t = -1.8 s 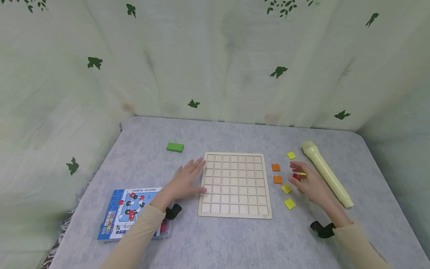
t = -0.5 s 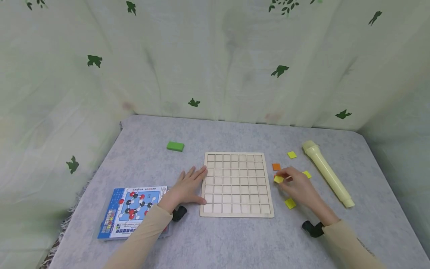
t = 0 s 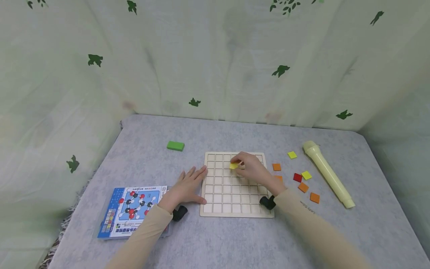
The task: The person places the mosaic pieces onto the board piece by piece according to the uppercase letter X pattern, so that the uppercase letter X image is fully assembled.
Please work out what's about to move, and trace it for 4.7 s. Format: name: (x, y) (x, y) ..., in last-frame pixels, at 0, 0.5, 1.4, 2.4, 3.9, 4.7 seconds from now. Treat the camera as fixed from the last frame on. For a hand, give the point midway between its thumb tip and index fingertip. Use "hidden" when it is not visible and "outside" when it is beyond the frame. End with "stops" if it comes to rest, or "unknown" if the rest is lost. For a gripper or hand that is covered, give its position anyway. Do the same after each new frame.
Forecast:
yellow square tile: (234, 166) (219, 164) stops
orange square tile: (276, 167) (276, 167) (276, 167) (266, 164) (252, 165) (252, 165)
yellow square tile: (306, 175) (306, 175) (306, 175) (306, 175) (306, 174) (282, 167)
right hand: (227, 166) (214, 163) (269, 162) (261, 164) (297, 174) (273, 166)

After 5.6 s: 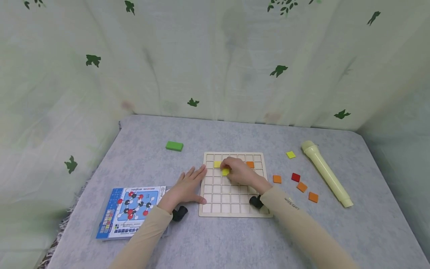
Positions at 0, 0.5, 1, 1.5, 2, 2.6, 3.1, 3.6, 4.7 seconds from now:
orange square tile: (277, 179) (277, 179) (277, 179) (273, 173) (244, 172) stops
red square tile: (296, 177) (296, 177) (296, 177) (296, 177) (296, 177) (296, 177) (296, 176) (271, 174) (235, 180)
right hand: (219, 172) (240, 165) (273, 176) (264, 174) (238, 172) (253, 167) (288, 176) (263, 175) (251, 175)

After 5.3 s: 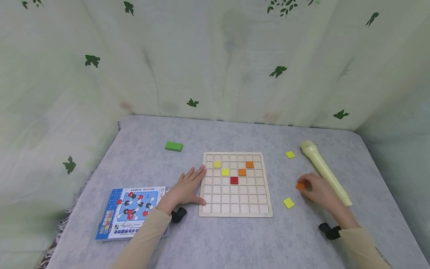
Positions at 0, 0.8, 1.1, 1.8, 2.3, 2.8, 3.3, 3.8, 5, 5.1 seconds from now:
orange square tile: (300, 186) (229, 187) (226, 190) stops
yellow square tile: (289, 203) (289, 203) (289, 203) (289, 203) (285, 199) (248, 190) (243, 189) stops
orange square tile: (312, 197) (312, 197) (312, 197) (312, 197) (312, 197) (312, 197) (312, 197) (312, 197) (219, 198) (217, 198)
right hand: (292, 186) (222, 188) (217, 190) (271, 192) (278, 199) (243, 191) (243, 187) (297, 194) (211, 199) (208, 199)

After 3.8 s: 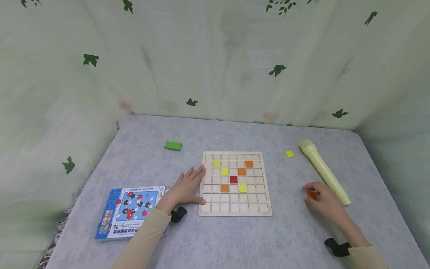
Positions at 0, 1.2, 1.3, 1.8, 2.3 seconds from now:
orange square tile: (312, 195) (218, 197) stops
right hand: (296, 193) (211, 198) (207, 198) (244, 170) (280, 155)

